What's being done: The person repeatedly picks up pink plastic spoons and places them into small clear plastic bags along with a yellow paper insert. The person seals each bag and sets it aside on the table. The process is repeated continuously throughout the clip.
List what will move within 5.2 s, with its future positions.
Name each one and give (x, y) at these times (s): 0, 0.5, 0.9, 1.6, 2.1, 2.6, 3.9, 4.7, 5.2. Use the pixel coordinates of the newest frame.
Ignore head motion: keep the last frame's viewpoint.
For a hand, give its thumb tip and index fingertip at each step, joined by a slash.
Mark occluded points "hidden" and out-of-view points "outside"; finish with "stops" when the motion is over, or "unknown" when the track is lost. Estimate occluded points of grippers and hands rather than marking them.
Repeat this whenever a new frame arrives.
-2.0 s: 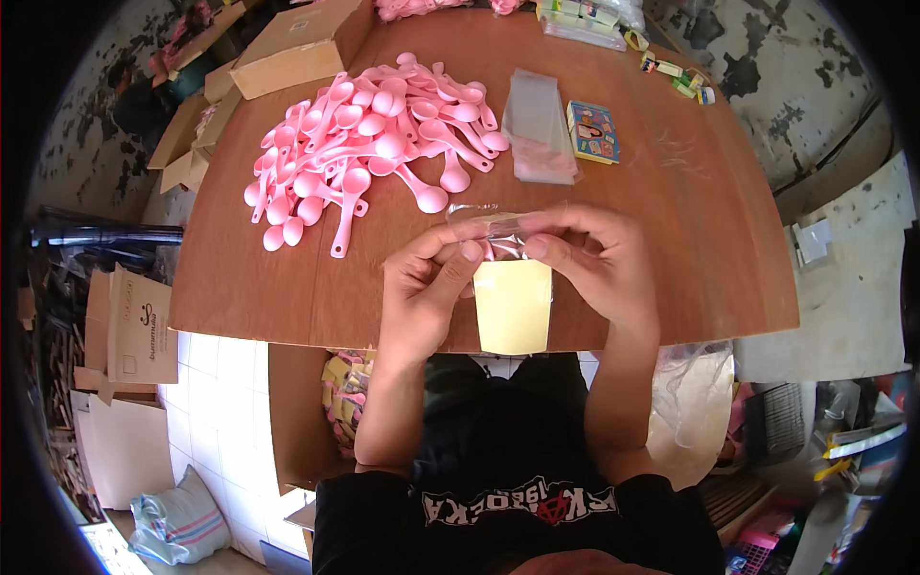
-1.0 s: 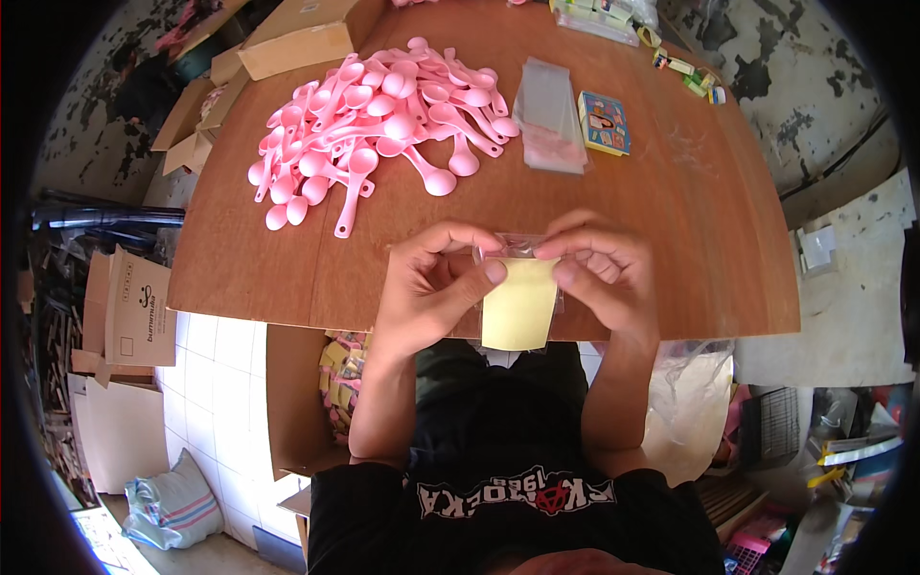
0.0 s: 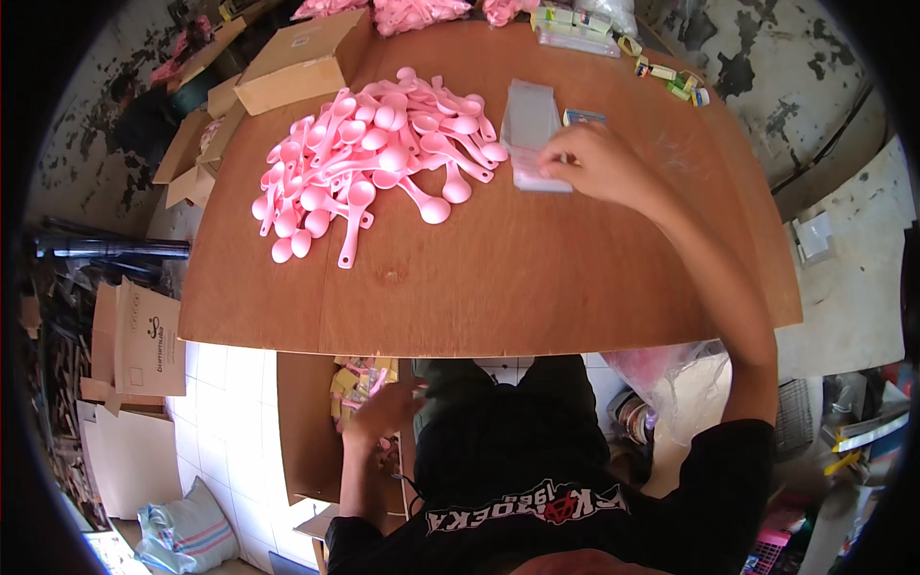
clear plastic bag: (533, 132) (530, 133) (526, 135) (433, 245) (477, 252) (486, 272) hidden (362, 293) (368, 278)
yellow card with blue printed front: (585, 121) (585, 121) (585, 121) (587, 136) (516, 180) (475, 284) hidden (312, 283) (317, 269)
left hand: (424, 406)/(423, 384) (503, 431)/(523, 417) (455, 264)/(461, 230) (426, 244)/(412, 216) (472, 249)/(460, 216) (500, 261)/(497, 225) (538, 253)/(541, 219) (310, 266)/(345, 250) (325, 254)/(343, 226)
right hand: (550, 170)/(547, 168) (529, 138)/(527, 135) (518, 239)/(516, 233) (607, 159)/(602, 146) (580, 165)/(578, 157) (528, 252)/(520, 237) (531, 270)/(508, 257) (481, 218)/(466, 208) (461, 152)/(472, 151)

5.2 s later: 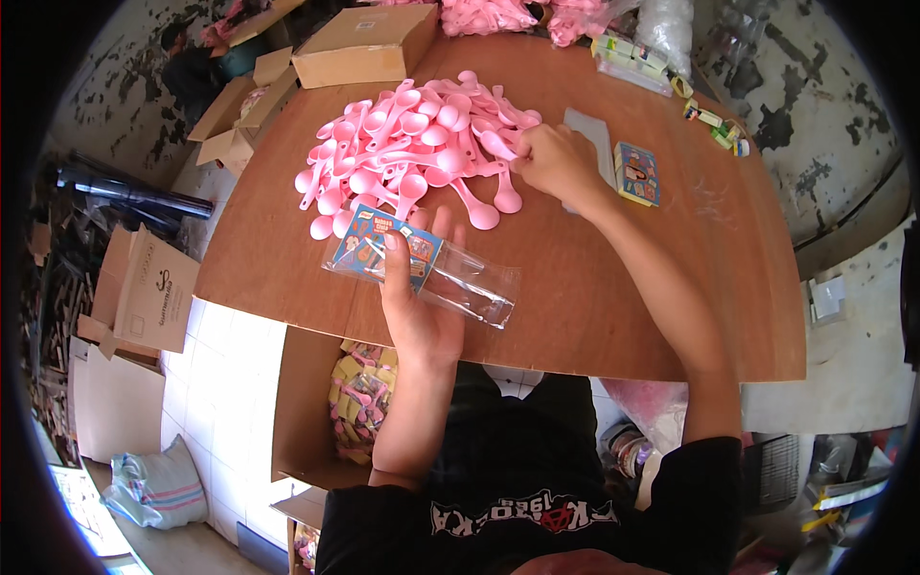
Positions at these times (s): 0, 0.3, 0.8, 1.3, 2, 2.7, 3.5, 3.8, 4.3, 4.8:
clear plastic bag: (421, 267) (409, 258) (437, 255) (488, 260) (603, 180) (586, 283) (607, 292) (608, 292) (611, 304) (581, 282)
yellow card with blue printed front: (385, 247) (372, 242) (403, 238) (445, 241) (500, 275) (571, 321) (575, 336) (575, 344) (594, 341) (565, 318)
pink plastic spoon: (510, 152) (549, 239) (530, 299) (536, 279) (602, 178) (586, 299) (597, 317) (601, 317) (607, 327) (584, 289)
left hand: (385, 235)/(399, 211) (367, 229)/(382, 199) (407, 225)/(424, 194) (478, 231)/(487, 213) (524, 257)/(482, 199) (578, 252)/(583, 226) (578, 286)/(601, 241) (579, 279)/(597, 234) (582, 291)/(606, 252) (557, 247)/(562, 203)
right hand: (521, 163)/(532, 164) (556, 254)/(557, 260) (555, 316)/(530, 301) (557, 283)/(540, 258) (623, 145)/(624, 158) (611, 242)/(612, 223) (726, 176)/(715, 175) (673, 237)/(672, 223) (633, 260)/(642, 250) (775, 188)/(764, 172)

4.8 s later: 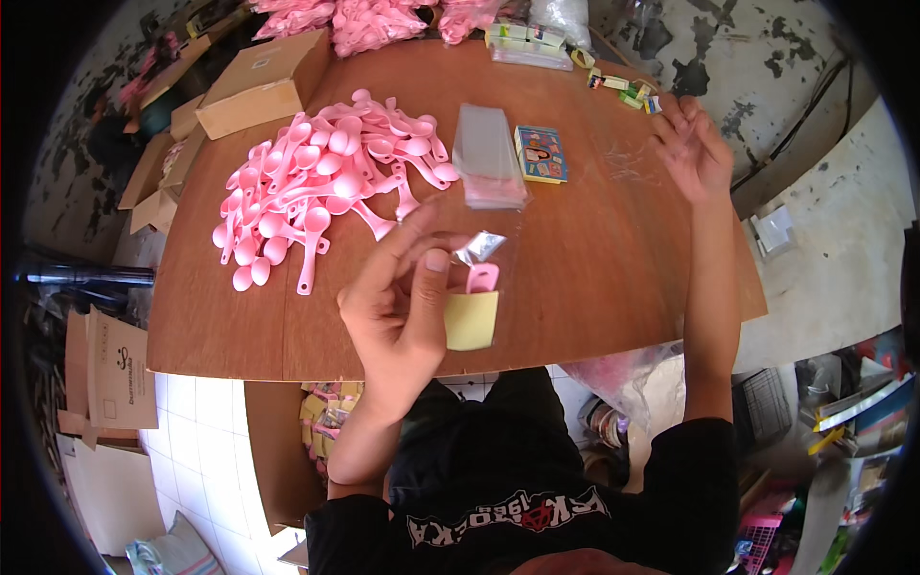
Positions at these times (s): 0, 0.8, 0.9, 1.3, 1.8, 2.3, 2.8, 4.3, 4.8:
clear plastic bag: (477, 280) (465, 258) (463, 253) (460, 279) (454, 298) (455, 298) (435, 405) hidden hidden
yellow card with blue printed front: (469, 319) (477, 271) (465, 269) (459, 297) (451, 309) (454, 309) (431, 410) hidden hidden
pink plastic spoon: (479, 287) (484, 255) (484, 251) (472, 256) (464, 264) (465, 263) (454, 384) hidden hidden
clear plastic bag: hidden hidden hidden (483, 158) (483, 158) (483, 158) (483, 158) (490, 154) (469, 226)
left hand: (444, 252)/(442, 207) (485, 260)/(441, 183) (484, 268)/(448, 197) (446, 264)/(430, 227) (414, 269)/(420, 254) (419, 279)/(425, 263) (421, 408)/(429, 368) (465, 253)/(474, 224) (470, 225)/(470, 211)
right hand: (683, 136)/(668, 122) (500, 234)/(491, 217) (490, 240)/(478, 220) (484, 244)/(470, 235) (487, 256)/(472, 255) (487, 268)/(471, 261) (484, 312)/(471, 297) (500, 161)/(496, 164) (550, 174)/(544, 160)

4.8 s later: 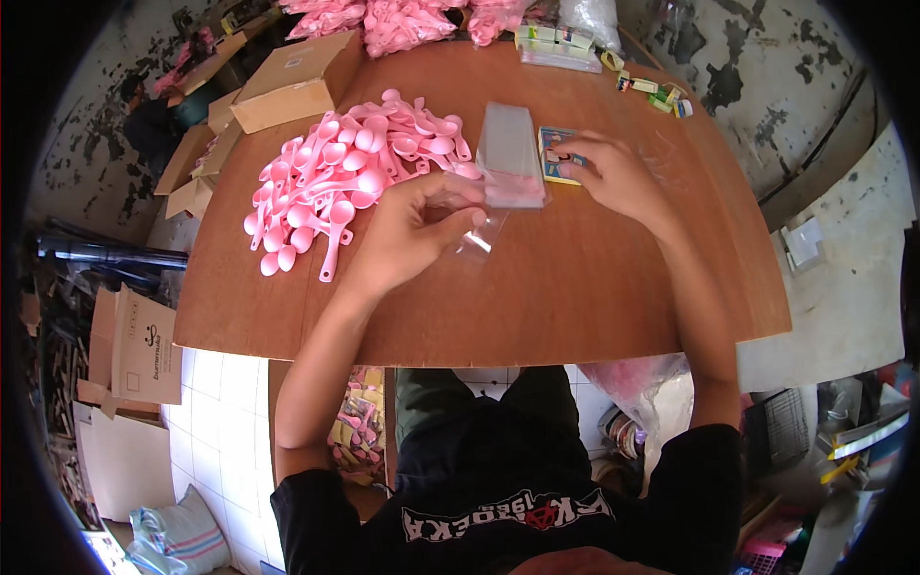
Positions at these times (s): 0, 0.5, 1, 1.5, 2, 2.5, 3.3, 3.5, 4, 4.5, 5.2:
clear plastic bag: (476, 223) (441, 245) (442, 267) (438, 272) (457, 271) (468, 287) (477, 213) (417, 283) (345, 315) (326, 317) (356, 312)
yellow card with blue printed front: (561, 154) (566, 153) (497, 172) (485, 204) (460, 280) (458, 255) (454, 209) (414, 263) (314, 307) (304, 308) (338, 295)
pink plastic spoon: (423, 168) (423, 168) (423, 168) (423, 168) (423, 168) (423, 168) (423, 168) (423, 168) (423, 168) (468, 241) (417, 355)
left hand: (482, 223)/(483, 208) (442, 207)/(451, 213) (459, 230)/(469, 231) (467, 246)/(472, 247) (472, 266)/(477, 248) (487, 298)/(491, 249) (474, 307)/(462, 263) (369, 276)/(445, 245) (307, 301)/(322, 277) (304, 299)/(318, 273) (314, 291)/(340, 260)
right hand: (568, 174)/(562, 160) (585, 159)/(584, 149) (552, 156)/(546, 152) (534, 185)/(531, 168) (487, 274)/(476, 260) (505, 309)/(480, 292) (496, 251)/(471, 233) (470, 310)/(446, 294) (450, 210)/(445, 195) (490, 247)/(488, 238) (499, 363)/(497, 351)

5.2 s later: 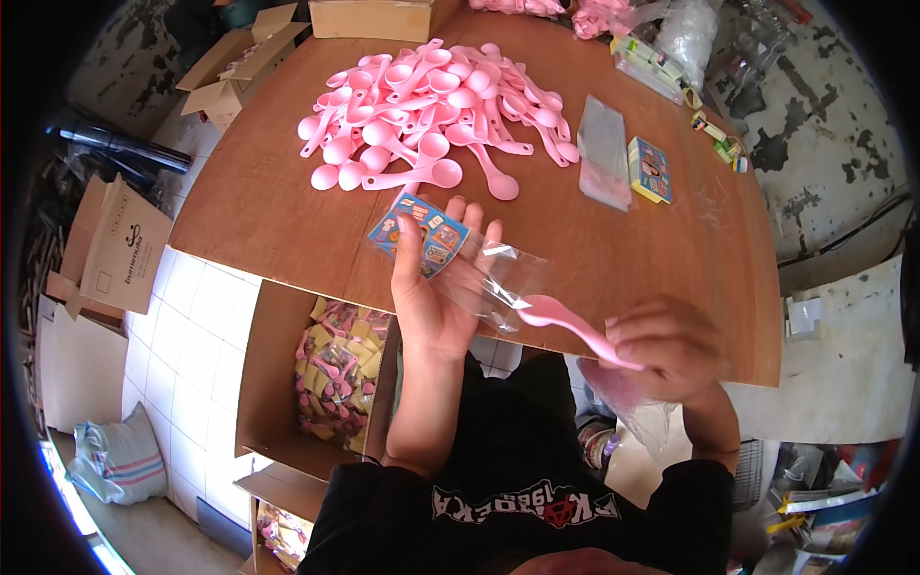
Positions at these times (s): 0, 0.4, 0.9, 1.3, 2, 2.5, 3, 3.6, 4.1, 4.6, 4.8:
clear plastic bag: (459, 260) (488, 265) (571, 297) (661, 236) (625, 322) (624, 330) (592, 295) (603, 260) (565, 255) (559, 275) (558, 287)
yellow card with blue printed front: (420, 234) (452, 241) (531, 267) (637, 226) (605, 361) (593, 350) (581, 338) (600, 280) (558, 292) stops
pink plastic spoon: (578, 329) (570, 318) (592, 298) (658, 236) (616, 340) (608, 350) (581, 315) (626, 270) (580, 254) stops
left hand: (396, 221)/(428, 196) (431, 223)/(460, 204) (515, 244)/(547, 231) (544, 279)/(504, 212) (609, 304)/(619, 280) (602, 313)/(614, 297) (563, 278)/(563, 256) (612, 308)/(589, 212) (577, 269)/(551, 209) (533, 242)/(536, 223) (525, 246)/(531, 229)
right hand: (605, 352)/(619, 340) (602, 358)/(608, 357) (626, 331)/(632, 323) (702, 242)/(703, 229) (639, 290)/(642, 274) (655, 286)/(661, 284) (730, 206)/(734, 198) (641, 268)/(640, 256) (595, 250)/(582, 229) (589, 247)/(577, 235) (592, 253)/(580, 242)

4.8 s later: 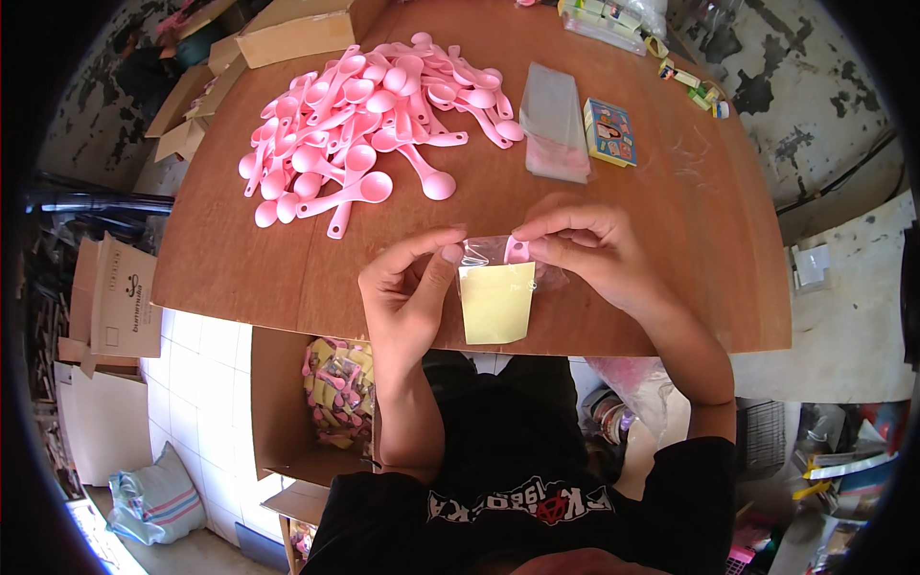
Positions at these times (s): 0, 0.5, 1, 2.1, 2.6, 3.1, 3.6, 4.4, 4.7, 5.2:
clear plastic bag: (555, 122) (555, 122) (555, 122) (555, 122) (557, 118) (568, 110) (573, 122) (504, 203) (487, 236) (517, 261)
yellow card with blue printed front: (611, 131) (611, 131) (611, 131) (611, 131) (611, 131) (611, 131) (611, 131) (612, 130) (622, 121) (555, 205)
left hand: (453, 251)/(458, 231) (438, 256)/(454, 241) (448, 254)/(438, 227) (381, 397)/(370, 368) (522, 278)/(541, 240) (532, 170)/(546, 145) (540, 122)/(536, 115) (485, 206)/(471, 172) (480, 228)/(452, 188) (514, 261)/(494, 211)
right hand: (533, 245)/(517, 234) (539, 260)/(518, 254) (519, 284)/(509, 253) (559, 135)/(557, 133) (570, 134)/(567, 136) (586, 119)/(586, 121) (599, 117)/(596, 113) (625, 156)/(627, 146) (645, 138)/(643, 130) (609, 177)/(602, 167)

